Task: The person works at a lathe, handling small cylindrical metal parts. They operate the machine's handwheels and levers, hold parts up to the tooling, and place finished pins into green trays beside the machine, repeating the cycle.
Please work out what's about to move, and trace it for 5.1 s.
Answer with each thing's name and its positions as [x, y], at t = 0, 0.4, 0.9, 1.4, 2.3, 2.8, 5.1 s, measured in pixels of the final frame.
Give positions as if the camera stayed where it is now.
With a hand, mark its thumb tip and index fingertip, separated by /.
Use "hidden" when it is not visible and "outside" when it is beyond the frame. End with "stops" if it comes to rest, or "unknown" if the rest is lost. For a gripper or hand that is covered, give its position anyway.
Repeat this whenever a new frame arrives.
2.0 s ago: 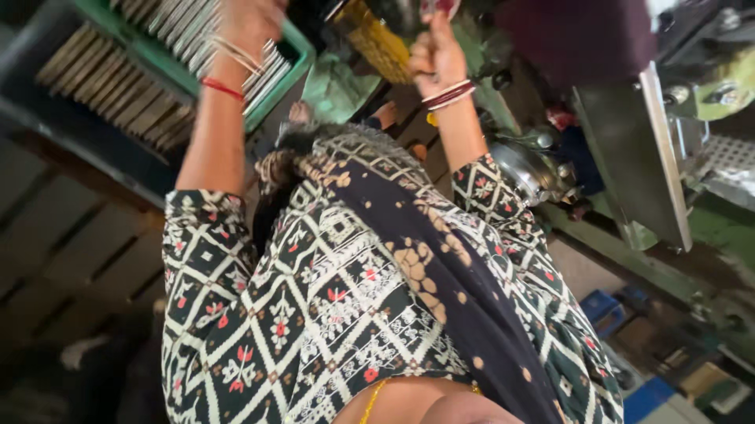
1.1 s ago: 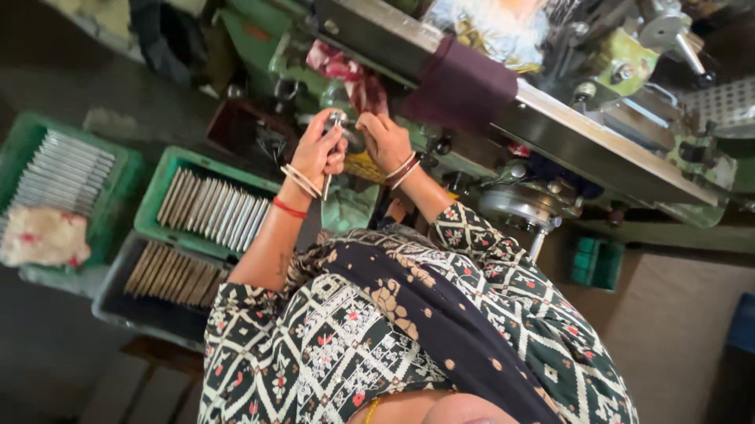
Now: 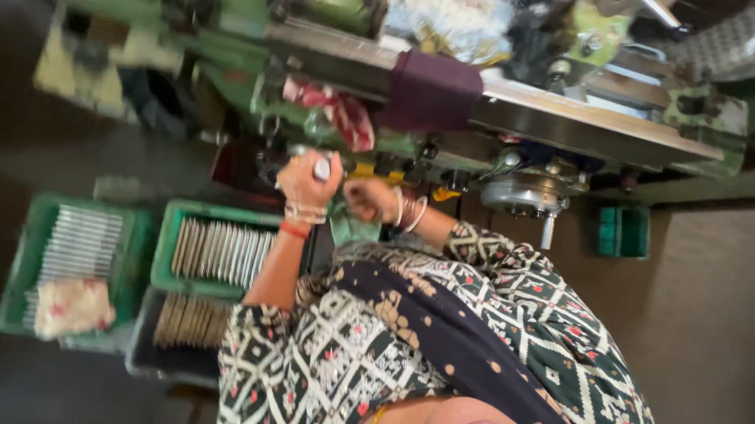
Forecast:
metal lathe dog clamp: [320, 168] [291, 154] [312, 154] [305, 151] [369, 81] hidden hidden
cylindrical steel pin: [321, 171] [321, 186] [322, 204] [330, 198] [367, 81] outside hidden
tailstock lever with black knob: [661, 12] [661, 12] [661, 12] [661, 12] [624, 26] [609, 32] [626, 43]
left hand: [336, 156]/[322, 169] [309, 138]/[304, 162] [312, 134]/[310, 161] [313, 141]/[317, 163] [412, 70]/[401, 84] outside unknown
right hand: [343, 180]/[355, 192] [358, 150]/[350, 146] [341, 156]/[330, 148] [339, 139]/[338, 137] [525, 78]/[529, 92] [667, 27]/[669, 25] [636, 61]/[648, 45]

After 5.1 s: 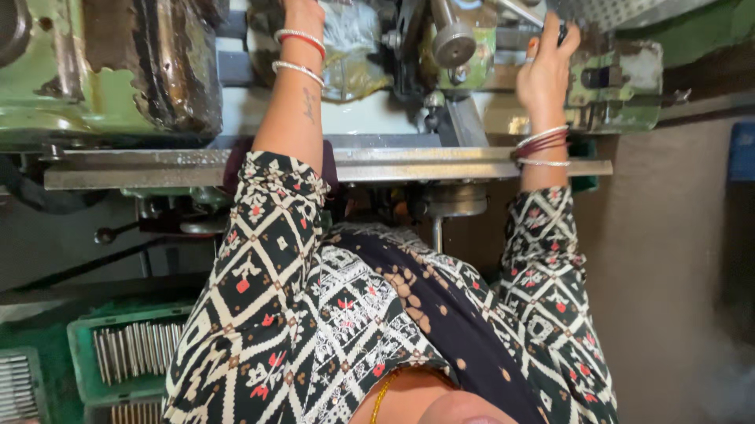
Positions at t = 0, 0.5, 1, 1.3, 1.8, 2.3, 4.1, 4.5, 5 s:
metal lathe dog clamp: hidden hidden hidden [150, 127] [97, 218] [32, 184] [175, 174] [166, 181] [166, 188]
tailstock lever with black knob: [525, 13] outside outside outside outside outside outside outside hidden
right hand: [535, 41]/[545, 20] [612, 218]/[630, 218] [529, 173]/[528, 167] [383, 313]/[342, 301] outside outside outside outside/[233, 419] outside

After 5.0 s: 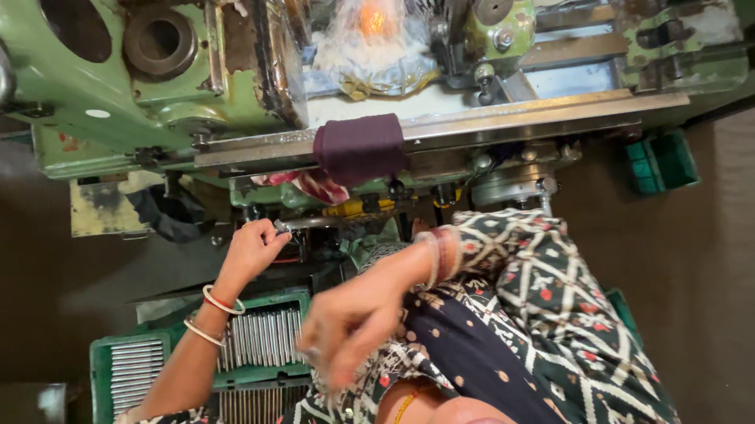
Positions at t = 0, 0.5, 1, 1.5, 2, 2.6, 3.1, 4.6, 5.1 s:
metal lathe dog clamp: [281, 227] [292, 228] [285, 234] [301, 179] [345, 230] [332, 211] [316, 232] [391, 161] [380, 194]
cylindrical steel pin: hidden hidden hidden [283, 194] [343, 238] hidden hidden hidden hidden
left hand: [288, 238]/[266, 245] [297, 240]/[275, 245] [290, 244]/[267, 250] [310, 190]/[288, 177] [355, 227]/[341, 222] [337, 214]/[318, 210] [322, 236]/[301, 235] unknown
right hand: [357, 403]/[340, 416] outside/[343, 407] [361, 348]/[343, 350] [441, 243]/[439, 235] [376, 218]/[372, 226] [349, 199]/[349, 208] [320, 223]/[325, 228] [392, 155]/[396, 163] [376, 176]/[380, 184]

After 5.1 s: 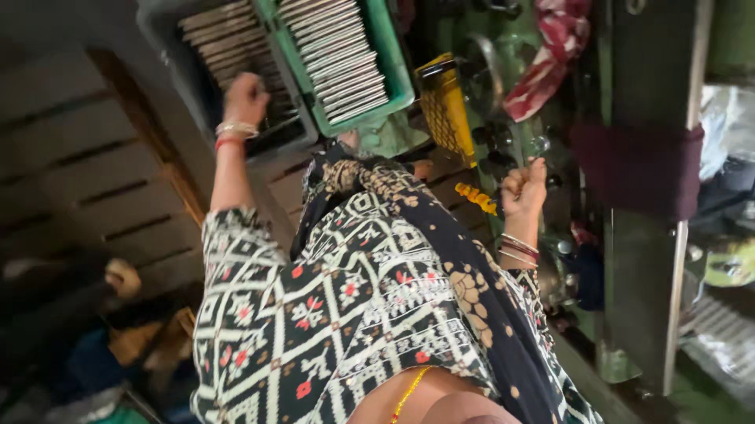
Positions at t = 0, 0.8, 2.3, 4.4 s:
metal lathe dog clamp: [523, 153] [502, 101] hidden hidden
cylindrical steel pin: hidden [460, 131] outside hidden
left hand: [265, 87]/[263, 72] [508, 109]/[511, 103] outside outside
right hand: [547, 148]/[534, 152] [533, 115]/[523, 117] unknown

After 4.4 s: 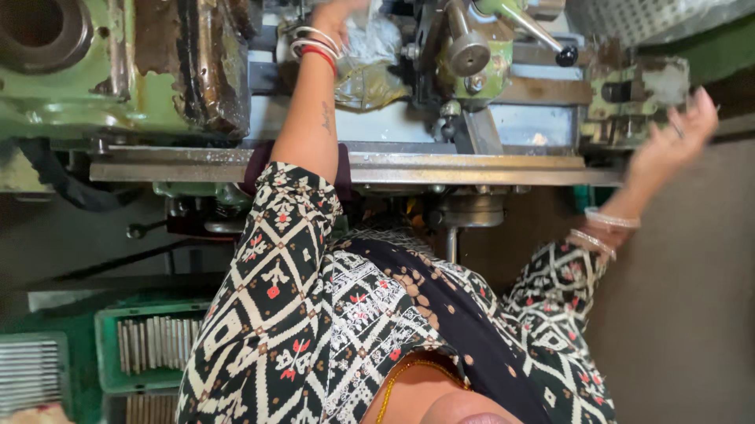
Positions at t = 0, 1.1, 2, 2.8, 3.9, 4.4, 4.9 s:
metal lathe dog clamp: hidden [171, 253] [207, 283] [205, 261] [338, 199] [328, 193] [256, 236]
left hand: outside [180, 242]/[168, 247] [228, 276]/[206, 270] [221, 249]/[202, 249] unknown
right hand: [678, 111]/[702, 91] [308, 227]/[311, 224] [205, 280]/[213, 291] [208, 251]/[207, 257] [344, 200]/[345, 207] [339, 197]/[344, 204] [261, 233]/[264, 242]

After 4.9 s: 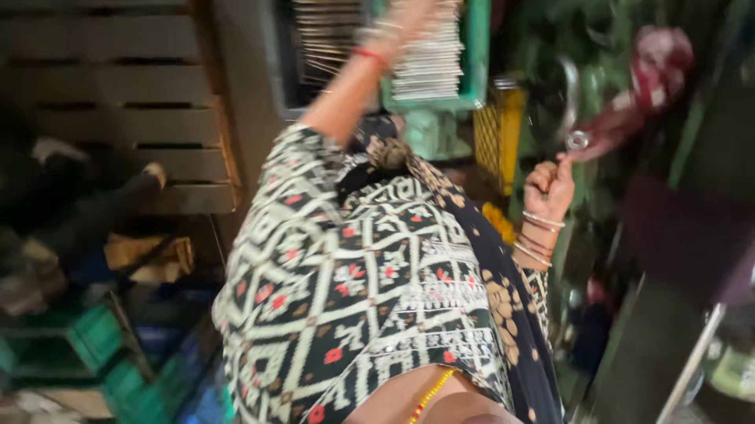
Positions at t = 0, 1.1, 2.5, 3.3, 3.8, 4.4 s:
metal lathe dog clamp: [577, 141] [567, 149] outside outside outside outside
left hand: [457, 14]/[461, 0] [572, 172]/[596, 144] outside outside outside outside
right hand: [580, 148]/[567, 150] [577, 153]/[556, 155] outside [741, 410]/[740, 407] stops

